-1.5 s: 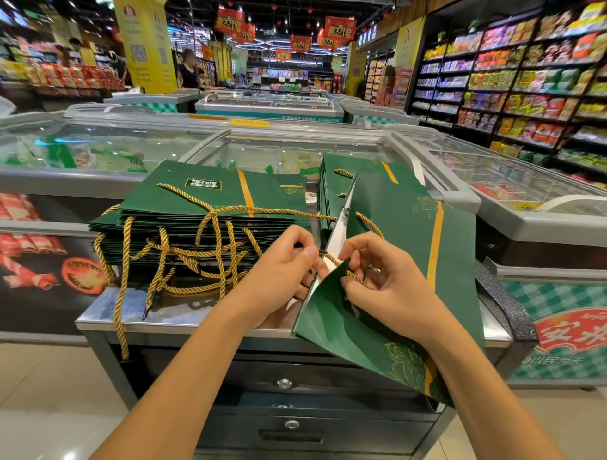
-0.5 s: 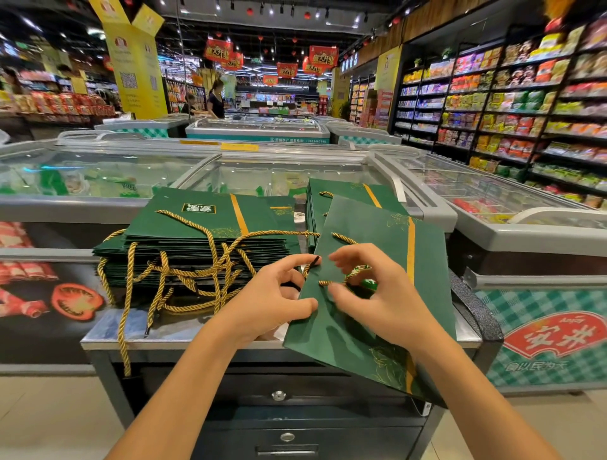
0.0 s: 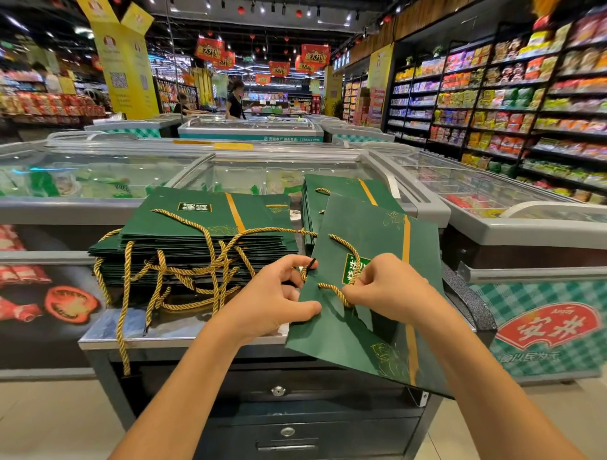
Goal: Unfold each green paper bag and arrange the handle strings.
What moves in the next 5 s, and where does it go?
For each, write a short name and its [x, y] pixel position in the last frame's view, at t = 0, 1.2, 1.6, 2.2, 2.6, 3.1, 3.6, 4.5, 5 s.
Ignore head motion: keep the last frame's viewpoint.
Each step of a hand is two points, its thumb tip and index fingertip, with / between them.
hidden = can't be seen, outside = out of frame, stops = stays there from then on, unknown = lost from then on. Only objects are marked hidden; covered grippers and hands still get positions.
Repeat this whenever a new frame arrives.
green paper bag with gold rope handles: [375, 289] [372, 305] [370, 303] [362, 276] [393, 245] [376, 259] [365, 272] stops
left hand: [319, 307]/[319, 266] [320, 289]/[314, 262] [316, 280]/[319, 270] [317, 234]/[321, 217] [404, 200]/[400, 165] [358, 241]/[376, 224] [325, 286]/[327, 270] [319, 267]/[326, 264] [407, 250]/[407, 244]
right hand: [345, 292]/[368, 299] [367, 279]/[369, 280] [374, 274]/[375, 276] [359, 242]/[365, 234] [412, 161]/[373, 183] [424, 231]/[406, 223] [414, 266]/[412, 240] [412, 266]/[422, 254] [421, 266]/[422, 255]

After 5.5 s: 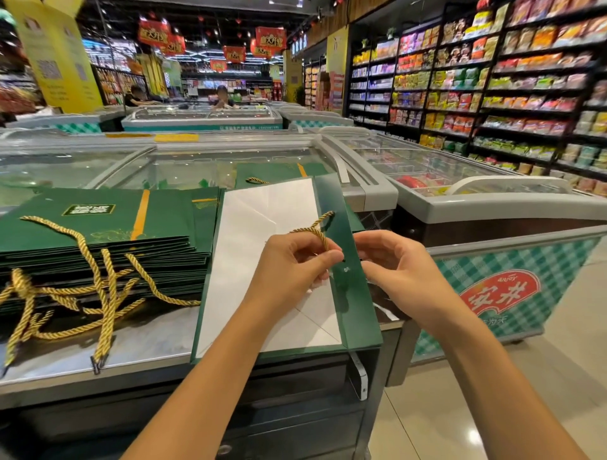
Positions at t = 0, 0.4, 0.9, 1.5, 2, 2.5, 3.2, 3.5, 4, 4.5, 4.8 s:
green paper bag with gold rope handles: [283, 266] [282, 270] [282, 269] [281, 270] [280, 271] [286, 264] [281, 264] [283, 273] [291, 212] outside [288, 109]
left hand: [338, 255]/[339, 256] [341, 264]/[342, 265] [347, 269]/[337, 269] [326, 240]/[328, 254] [292, 225]/[298, 222] [277, 225]/[282, 210] [241, 254]/[249, 251] [223, 278]/[213, 253] [216, 210]/[215, 213] [187, 107]/[214, 119] [227, 142]/[233, 148]
right hand: [354, 264]/[349, 241] [351, 265]/[349, 239] [346, 272]/[343, 236] [381, 246]/[368, 220] [329, 304]/[334, 238] [328, 307]/[334, 239] [332, 306]/[338, 234] [346, 276]/[355, 230] [382, 196]/[379, 198] [398, 92]/[371, 105] [364, 135]/[351, 142]

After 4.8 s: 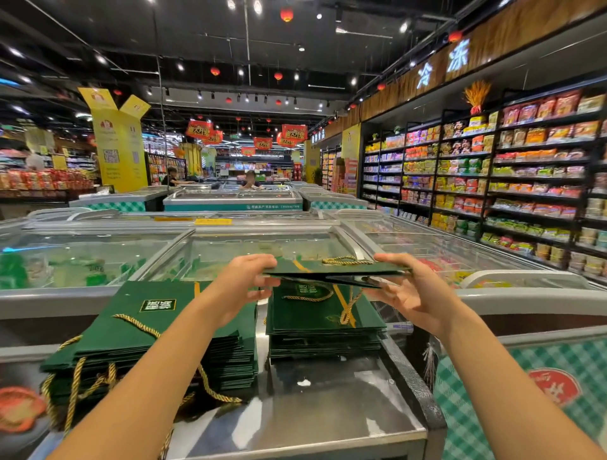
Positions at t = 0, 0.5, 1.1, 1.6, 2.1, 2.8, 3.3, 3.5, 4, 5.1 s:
green paper bag with gold rope handles: [334, 272] [322, 289] [320, 299] [319, 286] stops
green paper bag with gold rope handles: [161, 313] [161, 313] [161, 313] [161, 313] [171, 312] [200, 271] [258, 273] [271, 283] [328, 317] [309, 316]
left hand: [276, 262]/[279, 263] [289, 293]/[283, 277] [313, 296]/[304, 280] [285, 285]/[279, 288] [111, 323]/[93, 338] [138, 316]/[128, 298] [162, 283]/[165, 283] [157, 275]/[162, 274] [279, 344]/[276, 334] [261, 343]/[257, 332]
right hand: [382, 261]/[371, 261] [363, 297]/[361, 284] [322, 300]/[331, 281] [313, 291]/[319, 277] [204, 317]/[243, 346] [225, 303]/[233, 287] [300, 294]/[293, 284] [323, 297]/[312, 290] [333, 354]/[346, 336] [388, 379]/[380, 370]

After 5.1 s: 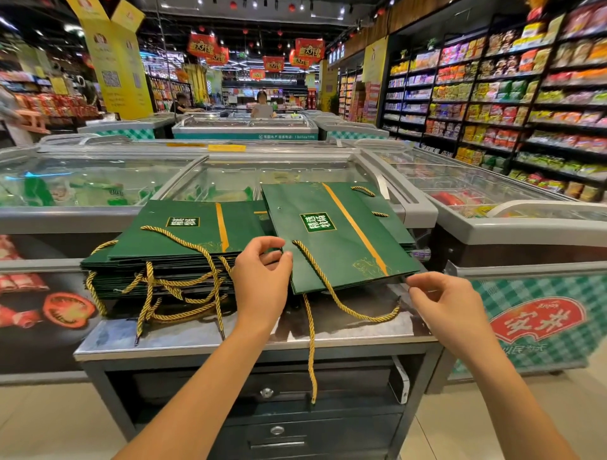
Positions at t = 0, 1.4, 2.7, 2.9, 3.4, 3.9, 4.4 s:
green paper bag with gold rope handles: [334, 232] [354, 282] [361, 321] [362, 323] [363, 321] [364, 323] [367, 324]
left hand: [288, 253]/[284, 241] [296, 296]/[288, 266] [284, 290]/[292, 286] [294, 287]/[293, 284] [299, 286]/[298, 259] [310, 277]/[313, 270] [266, 274]/[272, 278]
right hand: [413, 290]/[405, 282] [323, 257]/[318, 255] [313, 273]/[305, 270] [312, 270]/[304, 267] [298, 273]/[306, 273] [314, 270]/[314, 274] [315, 269]/[311, 269]

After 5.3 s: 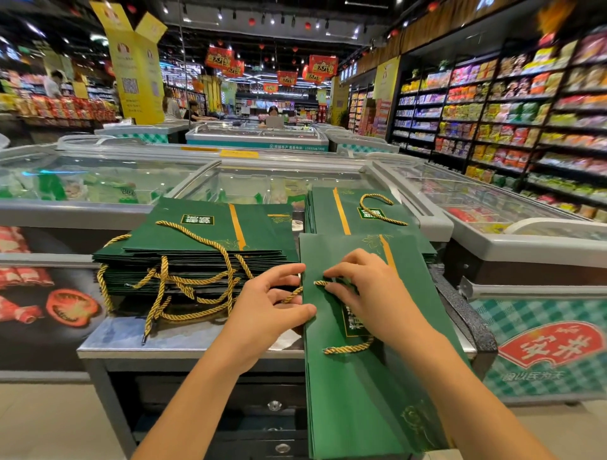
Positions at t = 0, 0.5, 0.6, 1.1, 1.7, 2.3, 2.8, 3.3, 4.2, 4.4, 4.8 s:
green paper bag with gold rope handles: [379, 337] [385, 343] [384, 343] [385, 343] [384, 336] [382, 299] [383, 270] [362, 288] stops
left hand: [314, 314]/[311, 270] [319, 317]/[318, 275] [317, 316]/[316, 273] [315, 314]/[316, 273] [310, 299]/[311, 265] [335, 208]/[346, 174] [329, 194]/[345, 173] [330, 316]/[344, 295] [343, 313]/[342, 311] [376, 333]/[357, 325] [376, 304]/[366, 311]
right hand: [331, 283]/[328, 275] [366, 270]/[368, 272] [365, 278]/[369, 278] [386, 305]/[392, 306] [396, 299]/[401, 292] [354, 198]/[348, 196] [414, 226]/[409, 175] [409, 285]/[412, 259] [380, 294]/[380, 296] [384, 275]/[384, 279] [380, 279]/[383, 277]

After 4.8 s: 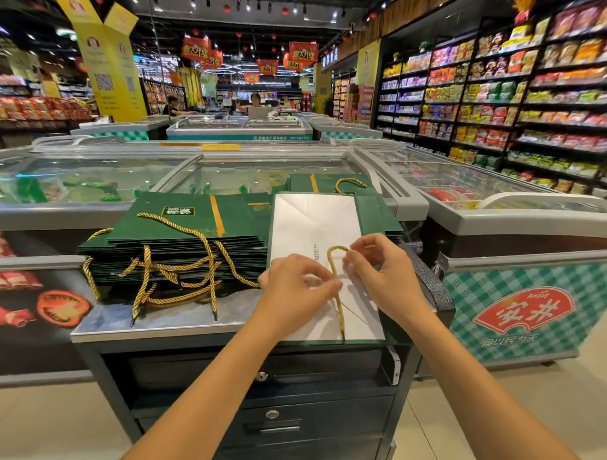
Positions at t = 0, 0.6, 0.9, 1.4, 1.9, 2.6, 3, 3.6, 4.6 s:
green paper bag with gold rope handles: [330, 264] [335, 276] [334, 290] [336, 295] [338, 296] [338, 298] [340, 301] [342, 307] [340, 308]
left hand: [343, 274]/[335, 281] [318, 254]/[316, 261] [332, 272]/[331, 258] [359, 285]/[366, 268] [351, 264]/[353, 266] [369, 240]/[374, 237] [371, 240]/[376, 236] [379, 250]/[378, 233] [376, 259]/[383, 239]
right hand: [348, 253]/[351, 251] [347, 282]/[349, 285] [355, 272]/[356, 275] [358, 269]/[364, 266] [378, 245]/[378, 232] [390, 250]/[382, 232] [385, 243]/[381, 232] [385, 244]/[379, 247] [417, 239]/[413, 229]

